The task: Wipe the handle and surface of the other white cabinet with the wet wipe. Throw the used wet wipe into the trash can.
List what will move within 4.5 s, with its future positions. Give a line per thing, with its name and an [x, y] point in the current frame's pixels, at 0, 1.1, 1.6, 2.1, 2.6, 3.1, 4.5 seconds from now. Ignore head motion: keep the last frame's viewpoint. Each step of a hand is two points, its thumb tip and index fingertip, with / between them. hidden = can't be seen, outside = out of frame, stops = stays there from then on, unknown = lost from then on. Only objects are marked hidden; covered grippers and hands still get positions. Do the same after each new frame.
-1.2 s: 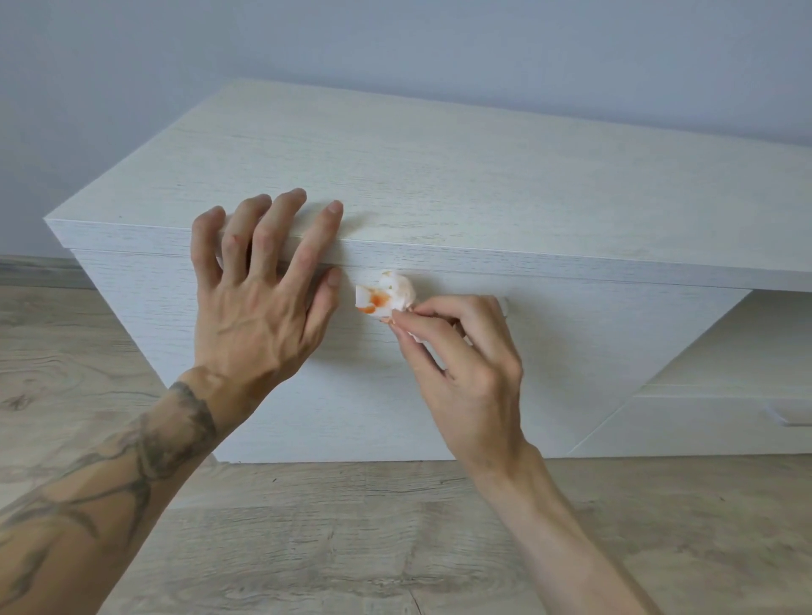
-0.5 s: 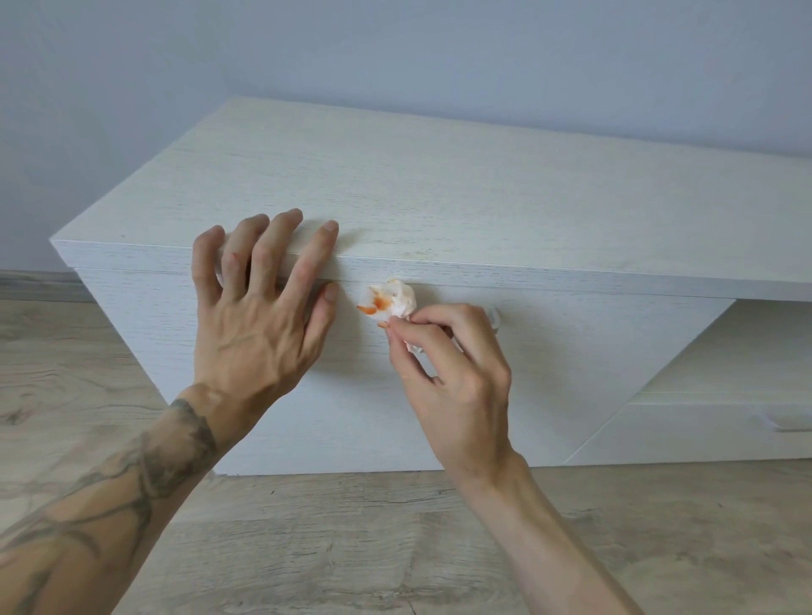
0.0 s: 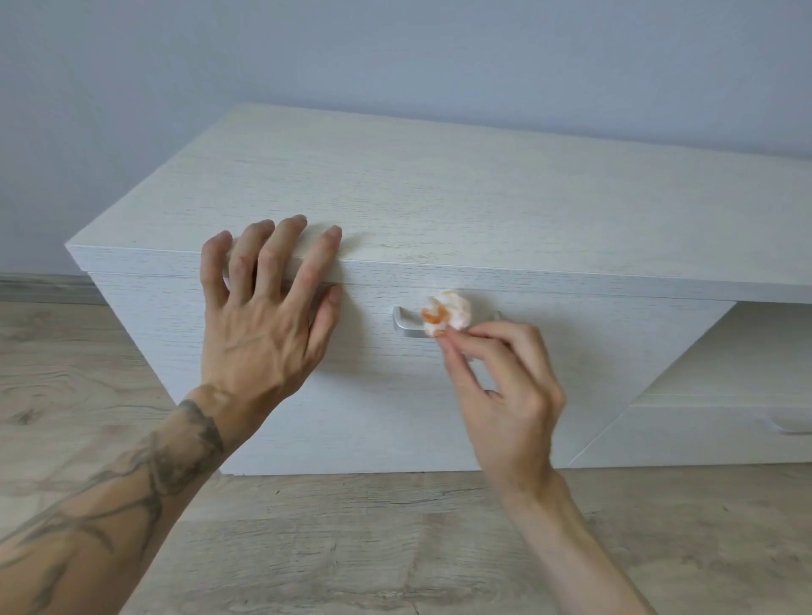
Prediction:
orange-stained white wet wipe: [445, 312] [514, 315] outside hidden hidden hidden outside
left hand: [320, 278]/[310, 224] [317, 280]/[311, 234] outside unknown
right hand: [457, 337]/[459, 332] [519, 342]/[523, 330] outside unknown

